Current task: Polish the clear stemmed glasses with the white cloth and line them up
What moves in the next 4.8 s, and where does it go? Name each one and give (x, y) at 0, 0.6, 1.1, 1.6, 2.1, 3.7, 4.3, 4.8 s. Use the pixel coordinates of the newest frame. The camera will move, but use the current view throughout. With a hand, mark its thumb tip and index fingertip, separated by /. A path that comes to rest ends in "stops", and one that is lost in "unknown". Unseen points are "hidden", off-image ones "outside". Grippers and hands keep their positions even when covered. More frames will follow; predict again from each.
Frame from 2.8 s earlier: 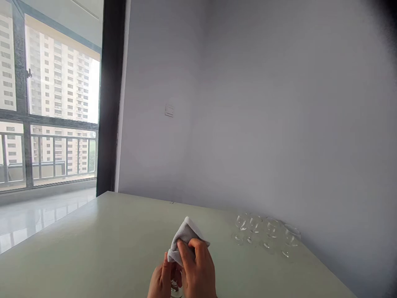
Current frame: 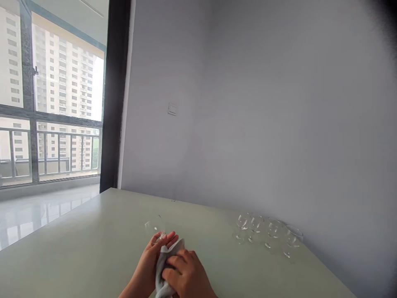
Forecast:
white cloth: (167, 265) (182, 262) (177, 268) (183, 266) (188, 259) (175, 273) (184, 268) hidden
left hand: (168, 236)/(162, 234) (167, 236)/(167, 235) (165, 234)/(169, 234) (168, 234)/(170, 232) (159, 233)/(157, 233) (169, 239)/(169, 246) (174, 240)/(171, 244) (174, 244)/(169, 242)
right hand: (174, 276)/(168, 271) (177, 262)/(175, 253) (176, 261)/(171, 264) (183, 249)/(175, 265) (183, 253)/(186, 248) (175, 280)/(169, 260) (184, 252)/(181, 269) unknown

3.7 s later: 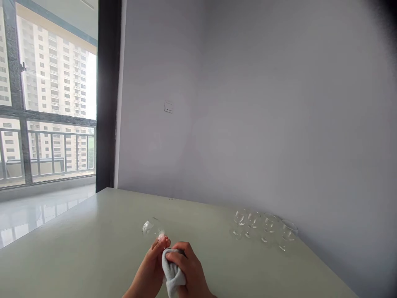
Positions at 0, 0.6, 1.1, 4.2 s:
white cloth: (172, 271) (182, 265) hidden hidden
clear stemmed glass: (156, 233) (157, 236) (156, 235) (225, 220)
left hand: (166, 237)/(166, 244) (170, 239)/(167, 242) (171, 242)/(166, 241) (179, 254)/(179, 256)
right hand: (172, 278)/(165, 258) (182, 250)/(178, 266) unknown

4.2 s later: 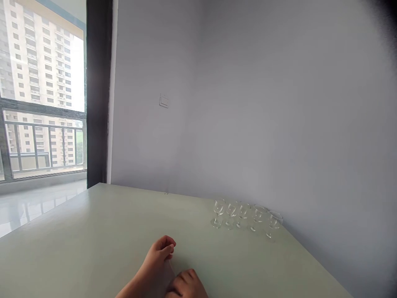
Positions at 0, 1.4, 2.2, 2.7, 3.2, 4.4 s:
white cloth: hidden (208, 267) (185, 262) (177, 260) (186, 215) (187, 235)
left hand: (175, 245)/(174, 247) (195, 284)/(187, 274) (179, 243)/(186, 243) (159, 239)/(158, 234) (159, 237)/(156, 234) (158, 237)/(155, 234)
right hand: (167, 297)/(167, 295) (218, 244)/(215, 243) (184, 277)/(181, 262) (170, 283)/(169, 267) (183, 226)/(181, 218) (187, 246)/(180, 237)

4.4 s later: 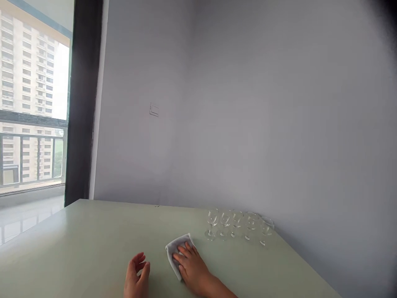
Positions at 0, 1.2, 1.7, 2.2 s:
white cloth: (180, 252) hidden hidden (159, 270)

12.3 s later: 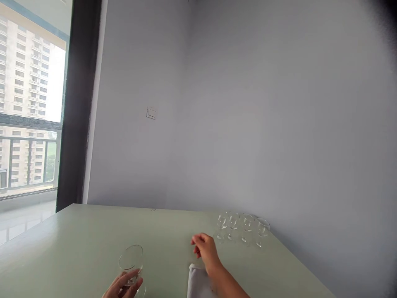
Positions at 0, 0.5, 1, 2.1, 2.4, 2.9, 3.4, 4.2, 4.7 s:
clear stemmed glass: hidden hidden (125, 268) (117, 264) (97, 263) (72, 238) (71, 237) stops
clear stemmed glass: (222, 225) (221, 226) (186, 226) (128, 247) (125, 249) (126, 248) (125, 250) (62, 256) (47, 258)
right hand: (194, 238)/(192, 243) (217, 228)/(217, 229) (180, 228)/(180, 232) (122, 265)/(123, 261) (124, 266)/(126, 264) (125, 268)/(120, 265) (125, 269)/(121, 260) (138, 258)/(135, 250) (137, 257)/(135, 252)

